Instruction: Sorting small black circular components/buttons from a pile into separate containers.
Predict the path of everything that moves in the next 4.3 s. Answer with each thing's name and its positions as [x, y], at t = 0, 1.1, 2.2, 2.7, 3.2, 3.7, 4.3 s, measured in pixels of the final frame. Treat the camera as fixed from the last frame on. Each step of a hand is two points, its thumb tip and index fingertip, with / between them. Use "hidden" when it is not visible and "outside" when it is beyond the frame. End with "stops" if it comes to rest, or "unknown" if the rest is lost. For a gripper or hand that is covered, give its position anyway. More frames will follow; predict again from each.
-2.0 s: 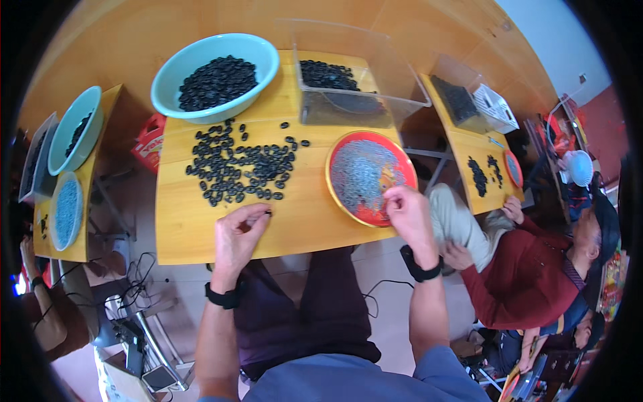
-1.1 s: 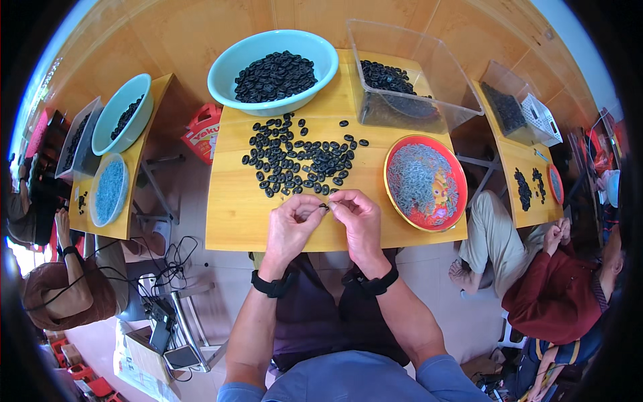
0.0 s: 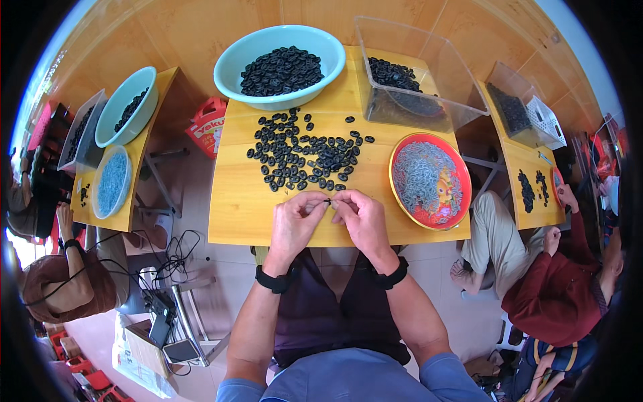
black oval plastic shell: [340, 187] [343, 196] [340, 203] [339, 202] stops
right hand: [336, 203]/[334, 202] [346, 198]/[347, 190] [339, 205]/[341, 198] [345, 206]/[342, 199] [338, 205]/[336, 197] stops

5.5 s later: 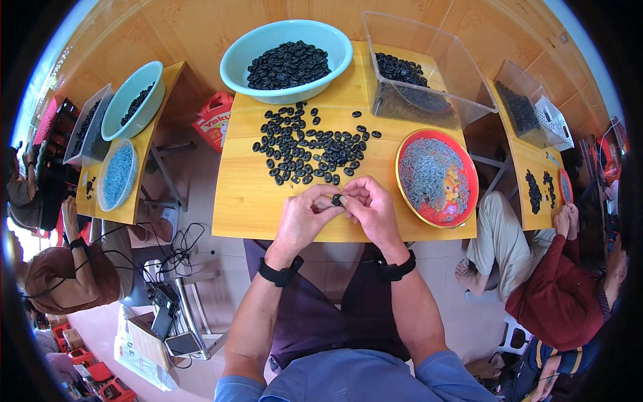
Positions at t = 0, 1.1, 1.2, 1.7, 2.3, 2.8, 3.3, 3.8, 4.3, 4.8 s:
left hand: [340, 208]/[337, 194] [343, 214]/[335, 205] [343, 214]/[336, 205] [348, 210]/[337, 197] [344, 214]/[339, 195] [344, 210]/[338, 197] [343, 211]/[339, 195] [340, 213]/[337, 201] [340, 211]/[337, 195] [311, 182]/[313, 173]
right hand: [343, 198]/[346, 189] [341, 206]/[346, 201] [341, 207]/[346, 202] [346, 196]/[348, 193] [344, 200]/[347, 197] [341, 203]/[345, 200] [343, 200]/[346, 196] [341, 204]/[345, 200] [347, 201]/[346, 197] [362, 100]/[356, 90]

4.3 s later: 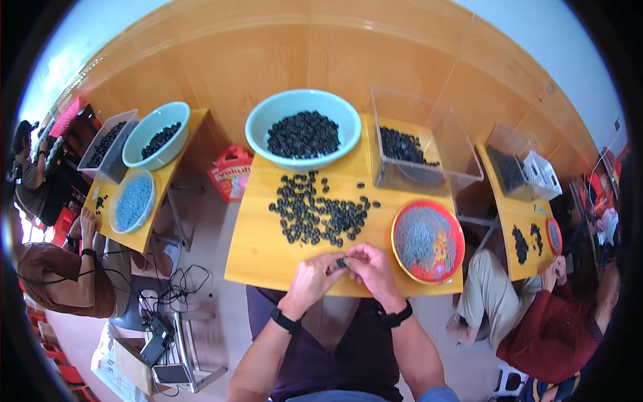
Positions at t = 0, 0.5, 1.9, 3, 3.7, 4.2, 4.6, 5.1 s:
small black plastic insert: hidden hidden hidden [332, 251] [337, 254] [328, 247] [345, 248] [342, 258]
left hand: [341, 268]/[339, 253] [317, 241]/[319, 233] [328, 257]/[326, 248] [331, 255]/[331, 248] [338, 259]/[337, 252] [331, 251]/[330, 242] [340, 255]/[340, 243] [340, 263]/[339, 257]
right hand: [347, 260]/[347, 256] [367, 176]/[363, 166] [332, 255]/[335, 251] [438, 254]/[437, 254] [363, 269]/[365, 266] [345, 248]/[346, 243] [364, 261]/[366, 257] [360, 263]/[363, 260]

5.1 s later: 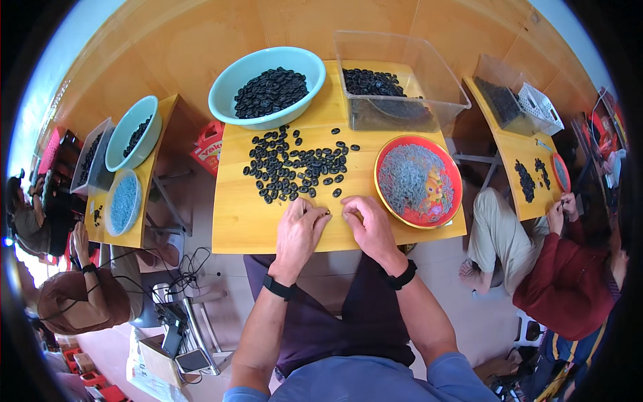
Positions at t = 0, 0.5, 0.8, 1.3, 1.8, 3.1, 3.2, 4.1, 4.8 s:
black oval plastic shell: [338, 192] [338, 192] [338, 192] [338, 192] [338, 192] [336, 192] [338, 199] [337, 213] [340, 210]
right hand: [347, 214]/[350, 211] [343, 223]/[343, 220] [342, 225]/[342, 221] [342, 210]/[338, 206] [338, 212]/[337, 209] [341, 201]/[340, 185] [341, 204]/[340, 190] [334, 218]/[339, 209] [342, 214]/[341, 205]

